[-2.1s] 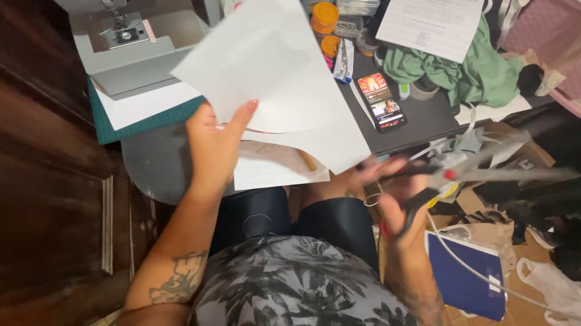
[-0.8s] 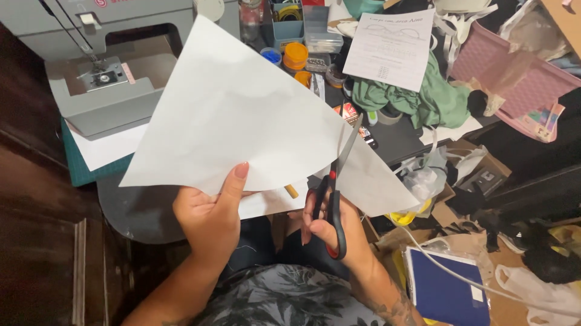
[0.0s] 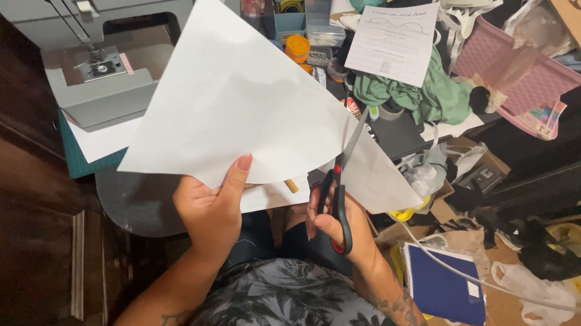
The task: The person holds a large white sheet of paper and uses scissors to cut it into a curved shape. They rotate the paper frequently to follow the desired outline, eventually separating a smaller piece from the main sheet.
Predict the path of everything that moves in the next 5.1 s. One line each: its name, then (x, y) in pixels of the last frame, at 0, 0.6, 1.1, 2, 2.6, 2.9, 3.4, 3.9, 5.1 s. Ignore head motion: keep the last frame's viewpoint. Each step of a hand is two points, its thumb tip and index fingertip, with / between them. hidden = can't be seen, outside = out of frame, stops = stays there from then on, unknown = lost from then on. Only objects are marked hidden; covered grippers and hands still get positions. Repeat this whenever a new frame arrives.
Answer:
large white paper sheet: (243, 107) (246, 106) (245, 101) (243, 97) (251, 89) (263, 47) (253, 37) (262, 13) outside
black and red scissors: (338, 172) (339, 173) (337, 172) (337, 173) (341, 170) (350, 166) (368, 153) (369, 150) (371, 144)
left hand: (241, 159)/(224, 147) (249, 160)/(232, 148) (247, 156)/(231, 146) (242, 152)/(226, 139) (243, 140)/(226, 106) (267, 100)/(233, 55) (295, 112)/(280, 72) (287, 93)/(260, 36) (293, 75)/(271, 25)
right hand: (312, 218)/(308, 204) (313, 216)/(311, 204) (315, 214)/(315, 206) (315, 213)/(321, 216) (319, 216)/(320, 217) (336, 221)/(323, 214) (341, 208)/(333, 196) (337, 195)/(333, 199) (336, 184)/(346, 193)

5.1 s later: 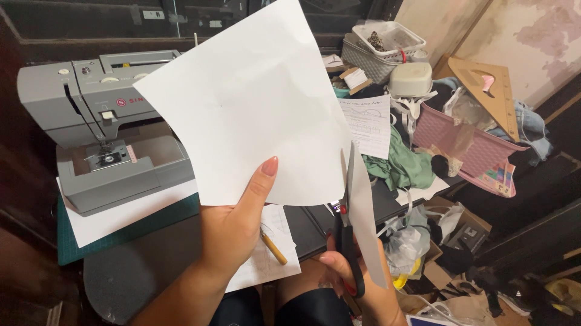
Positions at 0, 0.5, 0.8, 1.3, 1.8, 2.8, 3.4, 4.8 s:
large white paper sheet: (259, 113) (258, 111) (260, 110) (268, 109) (252, 91) (261, 112) (263, 118) (269, 115)
black and red scissors: (344, 212) (345, 212) (345, 213) (348, 217) (302, 264) (325, 203) (332, 199) (336, 198)
left hand: (273, 165)/(256, 131) (274, 163)/(260, 131) (274, 163)/(260, 130) (278, 162)/(263, 126) (248, 131)/(247, 124) (263, 159)/(259, 150) (266, 165)/(261, 148) (268, 163)/(267, 147)
right hand: (317, 251)/(329, 259) (320, 247)/(331, 254) (319, 246)/(346, 278) (325, 259)/(335, 273) (321, 307)/(298, 310) (314, 248)/(307, 251) (310, 244)/(313, 245) (313, 239)/(328, 244)

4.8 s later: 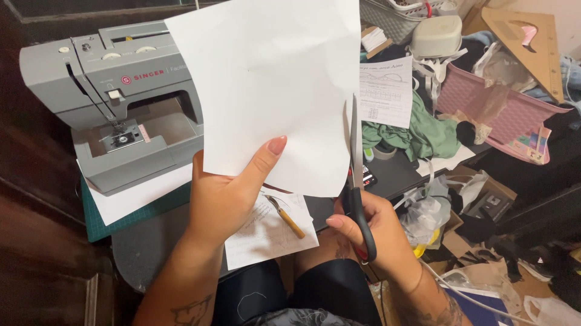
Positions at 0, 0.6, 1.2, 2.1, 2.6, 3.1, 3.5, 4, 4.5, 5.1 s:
large white paper sheet: (277, 89) (280, 82) (284, 83) (285, 83) (287, 87) (287, 92) (295, 103) (298, 105) (305, 111) (307, 110)
black and red scissors: (352, 175) (355, 175) (355, 175) (356, 176) (357, 177) (357, 179) (357, 174) (359, 176) (362, 175) (365, 174)
left hand: (278, 143)/(276, 125) (283, 137)/(270, 104) (282, 138)/(270, 106) (281, 136)/(269, 104) (280, 136)/(270, 100) (283, 140)/(270, 103) (290, 149)/(279, 115) (289, 149)/(280, 117) (293, 155)/(290, 126) (294, 155)/(291, 124)
right hand: (328, 218)/(345, 223) (330, 219)/(349, 226) (332, 218)/(352, 226) (336, 219)/(359, 226) (338, 218)/(360, 229) (338, 221)/(360, 231) (337, 216)/(349, 224) (340, 217)/(357, 229) (344, 220)/(359, 227) (345, 218)/(364, 227)

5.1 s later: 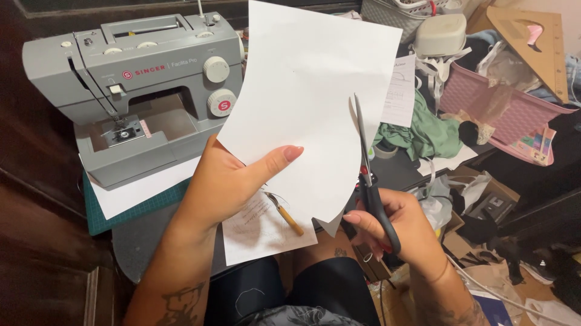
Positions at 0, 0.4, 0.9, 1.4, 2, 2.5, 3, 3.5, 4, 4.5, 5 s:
large white paper sheet: (309, 107) (309, 107) (310, 112) (311, 112) (303, 138) (297, 160) (188, 155) (245, 177) (292, 203) stops
black and red scissors: (366, 172) (366, 173) (367, 174) (367, 174) (339, 196) (335, 223) (287, 279) (298, 265) (322, 249) (326, 248) (327, 248)
left hand: (295, 151)/(292, 120) (295, 150)/(293, 121) (296, 153)/(293, 119) (295, 155)/(292, 120) (276, 150)/(276, 154) (261, 174)/(259, 183) (159, 173)/(155, 161) (209, 179)/(210, 178) (251, 200)/(249, 205) (256, 204)/(248, 216) (257, 204)/(253, 209)
right hand: (345, 216)/(364, 225) (346, 215)/(364, 225) (349, 219)/(366, 227) (347, 216)/(363, 226) (320, 228)/(329, 240) (319, 260)/(318, 265) (287, 322)/(293, 303) (301, 308)/(302, 300) (321, 293)/(321, 290) stops

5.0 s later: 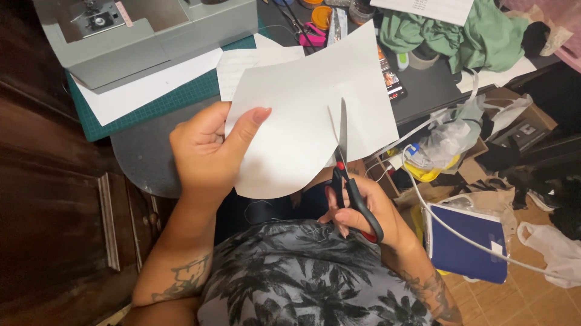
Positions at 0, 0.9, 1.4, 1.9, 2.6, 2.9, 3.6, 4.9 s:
left hand: (262, 113)/(257, 118) (261, 109)/(258, 121) (262, 111)/(257, 123) (263, 112)/(258, 122) (264, 114)/(257, 128) (264, 114)/(258, 125) (264, 112)/(257, 127) (265, 113)/(254, 136)

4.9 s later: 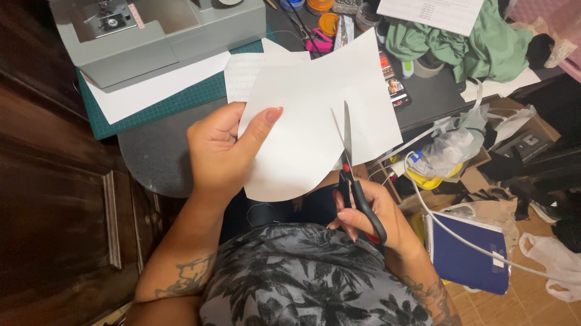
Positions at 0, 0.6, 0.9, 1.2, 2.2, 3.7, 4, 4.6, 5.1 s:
large white paper sheet: (320, 118) (320, 117) (319, 118) (319, 117) (335, 113) outside outside outside outside
black and red scissors: (347, 170) (346, 169) (347, 168) (346, 168) (365, 170) (407, 75) (405, 73) (409, 72) (410, 71)
left hand: (274, 114)/(262, 136) (274, 113)/(247, 145) (274, 113)/(249, 145) (268, 113)/(266, 131) (278, 114)/(278, 137) outside/(239, 57) outside/(270, 36) outside/(235, 54) outside/(237, 51)
right hand: (337, 212)/(343, 213) (336, 209)/(345, 212) (335, 208)/(347, 212) (333, 207)/(339, 208) (348, 213)/(351, 203) (377, 137)/(387, 135) (376, 134)/(388, 134) (375, 130)/(396, 132) (377, 129)/(399, 133)

